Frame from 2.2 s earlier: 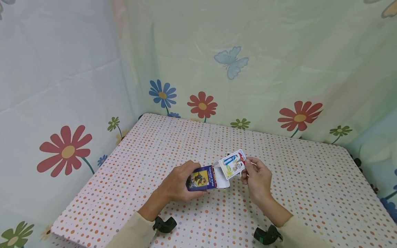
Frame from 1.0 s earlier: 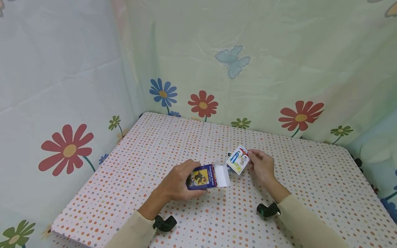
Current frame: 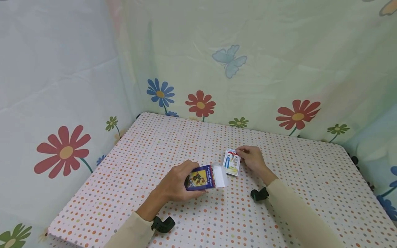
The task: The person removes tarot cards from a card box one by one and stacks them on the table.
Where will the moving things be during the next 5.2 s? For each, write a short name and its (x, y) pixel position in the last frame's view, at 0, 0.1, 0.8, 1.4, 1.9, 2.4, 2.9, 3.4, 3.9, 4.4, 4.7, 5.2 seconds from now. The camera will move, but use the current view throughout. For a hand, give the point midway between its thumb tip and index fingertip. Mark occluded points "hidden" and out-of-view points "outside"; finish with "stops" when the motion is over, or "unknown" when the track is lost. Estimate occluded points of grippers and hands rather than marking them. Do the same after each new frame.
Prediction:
right hand: (246, 150) (245, 150) (243, 153) (243, 153) (244, 150) (246, 153) (246, 153) (243, 158) (232, 171) (226, 180) stops

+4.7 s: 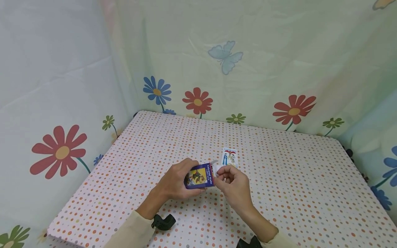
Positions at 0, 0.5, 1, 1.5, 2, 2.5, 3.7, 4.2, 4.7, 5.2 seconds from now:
dark tarot card with yellow pentacles: hidden hidden (214, 174) (218, 174) (221, 174) (222, 171) (225, 165) (228, 161) (232, 162) (232, 161)
right hand: (224, 177) (225, 179) (228, 178) (236, 176) (239, 176) (242, 172) (247, 155) (248, 153) (250, 152) (249, 149)

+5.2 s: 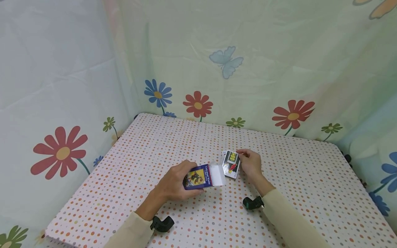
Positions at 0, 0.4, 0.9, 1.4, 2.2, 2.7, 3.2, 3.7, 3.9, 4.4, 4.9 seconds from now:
right hand: (248, 153) (245, 151) (243, 151) (243, 152) (246, 153) (237, 159) (229, 168) (223, 176) (223, 177) (223, 180) (223, 181)

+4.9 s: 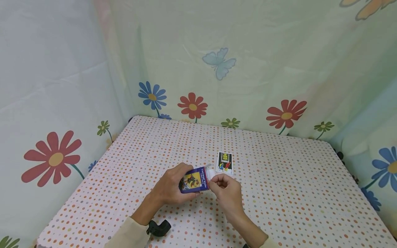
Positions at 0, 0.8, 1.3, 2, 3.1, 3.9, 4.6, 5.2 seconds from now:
white tarot card with black cloaked figure: hidden (211, 176) (212, 175) (214, 176) (219, 170) (226, 160) (225, 159) (225, 164)
right hand: (219, 182) (224, 178) (225, 177) (230, 179) (240, 165) (245, 153) (243, 150) (240, 153)

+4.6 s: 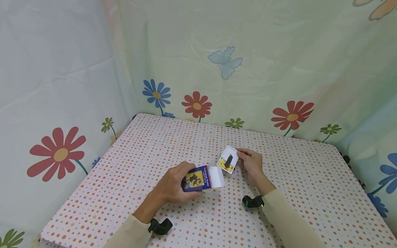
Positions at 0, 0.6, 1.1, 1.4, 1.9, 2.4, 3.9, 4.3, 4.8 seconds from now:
right hand: (247, 150) (243, 154) (241, 154) (241, 153) (240, 153) (240, 155) (238, 155) (236, 157) (234, 160)

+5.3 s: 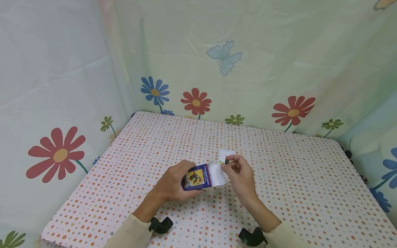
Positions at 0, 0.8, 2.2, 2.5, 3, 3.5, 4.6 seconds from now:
right hand: (233, 162) (225, 175) (223, 180) (223, 180) (225, 178) (230, 175) (236, 171)

